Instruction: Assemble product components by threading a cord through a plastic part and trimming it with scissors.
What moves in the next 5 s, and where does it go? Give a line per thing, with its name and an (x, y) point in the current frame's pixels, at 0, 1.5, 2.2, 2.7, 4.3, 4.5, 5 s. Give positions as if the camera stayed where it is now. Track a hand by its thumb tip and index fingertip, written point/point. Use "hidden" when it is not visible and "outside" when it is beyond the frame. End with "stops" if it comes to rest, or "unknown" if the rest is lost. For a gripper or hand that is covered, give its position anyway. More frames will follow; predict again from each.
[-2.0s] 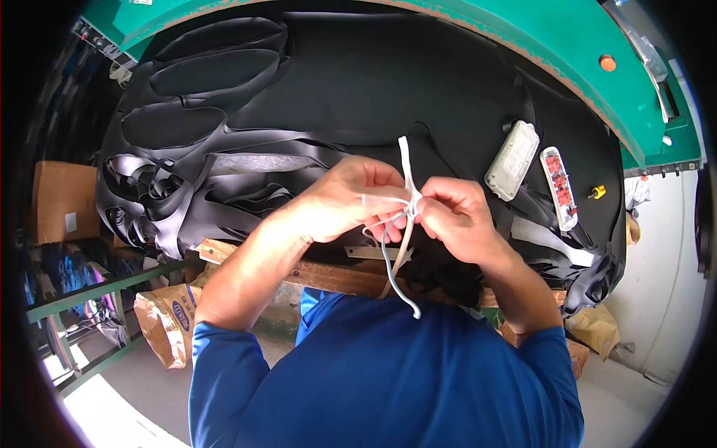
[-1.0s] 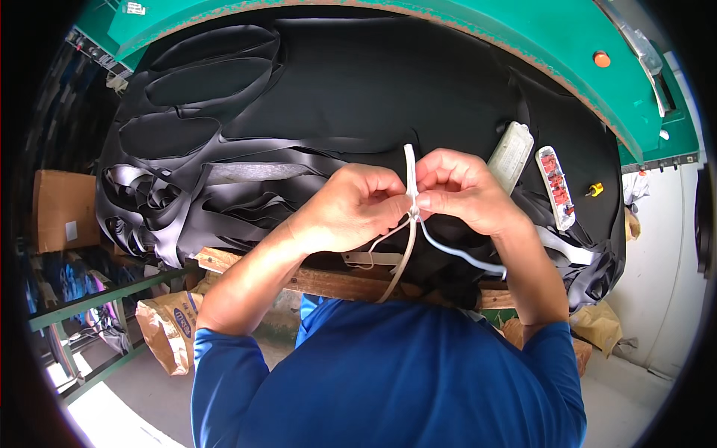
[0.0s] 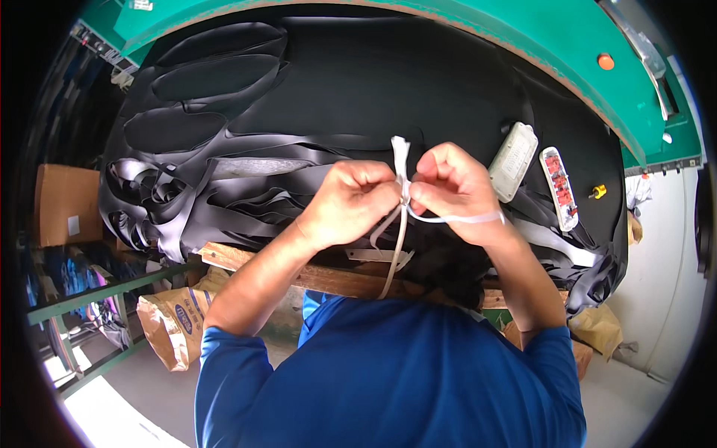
white electrical cord with split end: (404, 208) (382, 193) (406, 195) (401, 205) (428, 219) (427, 213) (426, 213)
flat metal utility blade: (375, 255) (422, 147) (393, 147) (374, 139) (392, 142) (398, 138) (403, 136)
left hand: (394, 189)/(394, 204) (365, 150)/(374, 152) (405, 170)/(388, 143) (406, 169)/(403, 161) (411, 164)/(416, 166) (409, 166)/(416, 165) (404, 169)/(404, 161)
right hand: (417, 189)/(422, 174) (457, 161)/(452, 140) (410, 151)/(407, 149) (413, 156)/(411, 155) (419, 170)/(426, 169) (425, 164)/(430, 165) (428, 162)/(432, 160)

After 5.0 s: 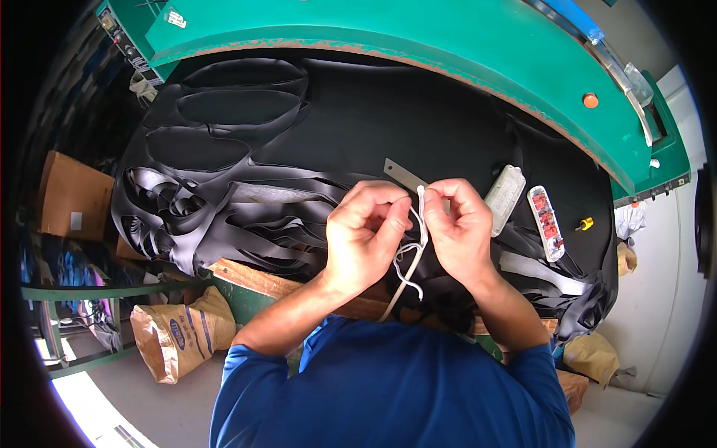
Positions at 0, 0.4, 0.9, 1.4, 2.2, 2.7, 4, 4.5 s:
white electrical cord with split end: (422, 242) (422, 248) (421, 251) (423, 250) (434, 247) (389, 247) (404, 257) (427, 246)
flat metal utility blade: (406, 177) (411, 176) (417, 167) (432, 194) (447, 190) (421, 249) hidden hidden
left hand: (405, 205)/(405, 198) (414, 205)/(418, 199) (422, 208)/(420, 205) (423, 206)/(420, 203) (425, 218)/(426, 215) (367, 199)/(366, 198) (387, 213)/(384, 214) (426, 207)/(422, 209)
right hand: (425, 200)/(429, 198) (426, 201)/(433, 199) (432, 205)/(438, 194) (449, 226)/(458, 221) (455, 224)/(465, 223) (440, 265)/(442, 259) (372, 297)/(373, 293) (437, 203)/(436, 203)

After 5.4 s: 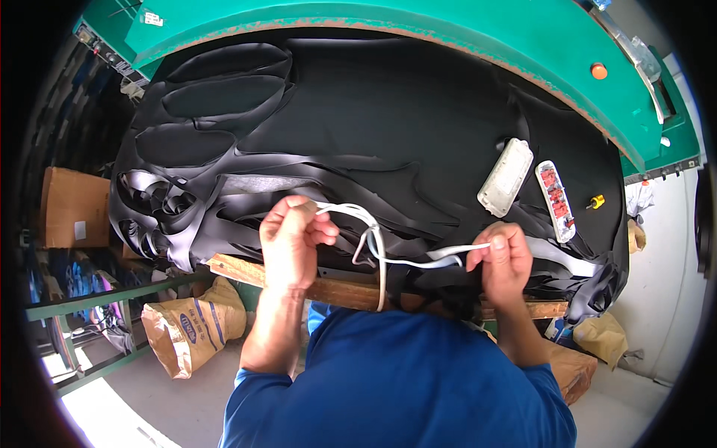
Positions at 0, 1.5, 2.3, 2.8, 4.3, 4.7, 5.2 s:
white electrical cord with split end: (374, 230) (407, 231) (405, 236) (404, 242) (400, 241) (391, 239) (390, 240)
left hand: (311, 204)/(317, 205) (399, 215)/(402, 219) (395, 221)/(396, 223) (386, 229)/(389, 232) (391, 234)/(395, 247) (385, 236)/(385, 246) (384, 235)/(385, 240)
right hand: (490, 238)/(485, 243) (416, 226)/(415, 219) (416, 237)/(415, 225) (412, 239)/(430, 227) (404, 240)/(407, 244) (401, 242)/(400, 238) (396, 241)/(397, 236)

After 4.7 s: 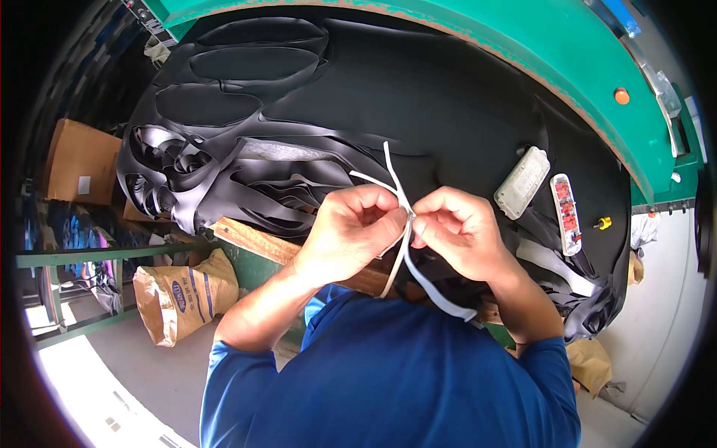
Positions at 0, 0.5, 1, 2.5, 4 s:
white electrical cord with split end: (409, 221) (408, 222) (411, 225) (393, 231) (429, 207)
left hand: (404, 216)/(402, 227) (403, 214)/(403, 221) (404, 215)/(406, 220) (387, 216)/(386, 222) (409, 192)/(413, 195)
right hand: (419, 225)/(418, 221) (413, 223)/(414, 219) (422, 202)/(415, 205) (410, 211)/(423, 193) (453, 206)/(460, 202)

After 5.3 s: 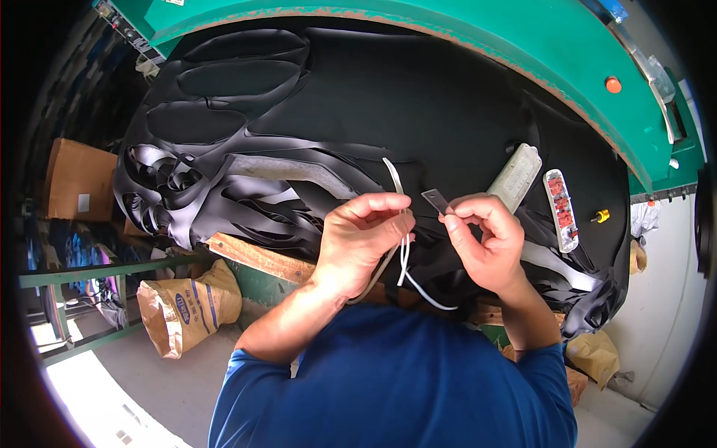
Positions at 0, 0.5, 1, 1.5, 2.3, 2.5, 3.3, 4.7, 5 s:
white electrical cord with split end: (403, 237) (412, 239) (409, 242) (412, 243) (415, 243) (415, 243) (418, 241) (412, 244) (407, 239)
flat metal utility blade: (439, 204) (409, 238) (404, 245) (407, 246) (410, 245) (409, 245) (422, 238) (425, 234) (440, 203)
left hand: (405, 219)/(405, 204) (417, 252)/(414, 212) (410, 252)/(409, 214) (414, 255)/(413, 216) (421, 255)/(419, 215) (422, 254)/(420, 215) (419, 256)/(417, 211) (412, 259)/(404, 206) (406, 251)/(388, 197)
right hand: (452, 219)/(458, 212) (434, 235)/(440, 231) (431, 243)/(434, 239) (434, 242)/(437, 240) (437, 242)/(438, 238) (434, 242)/(435, 239) (451, 240)/(450, 232) (451, 241)/(451, 234) (456, 224)/(460, 216)

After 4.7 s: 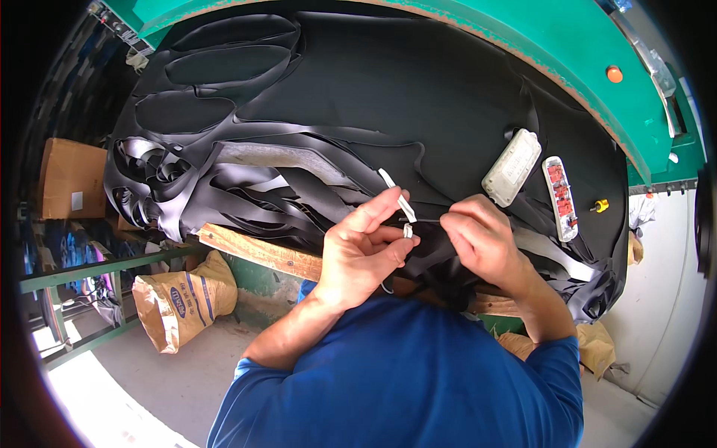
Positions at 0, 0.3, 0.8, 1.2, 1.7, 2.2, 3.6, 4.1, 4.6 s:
white electrical cord with split end: (408, 232) (403, 226) (388, 227) (380, 238) (373, 236) (380, 238) (373, 258) (374, 246) (376, 243)
flat metal utility blade: (421, 221) (437, 188) (410, 185) (398, 199) (383, 197) (390, 207) (377, 214) stops
left hand: (408, 248)/(399, 191) (401, 239)/(383, 182) (394, 240)/(374, 189) (379, 235)/(375, 212) (362, 233)/(363, 211) (373, 243)/(368, 219) (376, 236)/(375, 230) (372, 234)/(375, 238) (377, 244)/(380, 244)
right hand: (449, 228)/(449, 221) (454, 210)/(458, 202) (428, 207)/(433, 190) (420, 219)/(419, 200) (404, 228)/(399, 216) (390, 245)/(394, 232) (385, 251)/(392, 243) (383, 252)/(391, 243) (392, 249)/(399, 243)

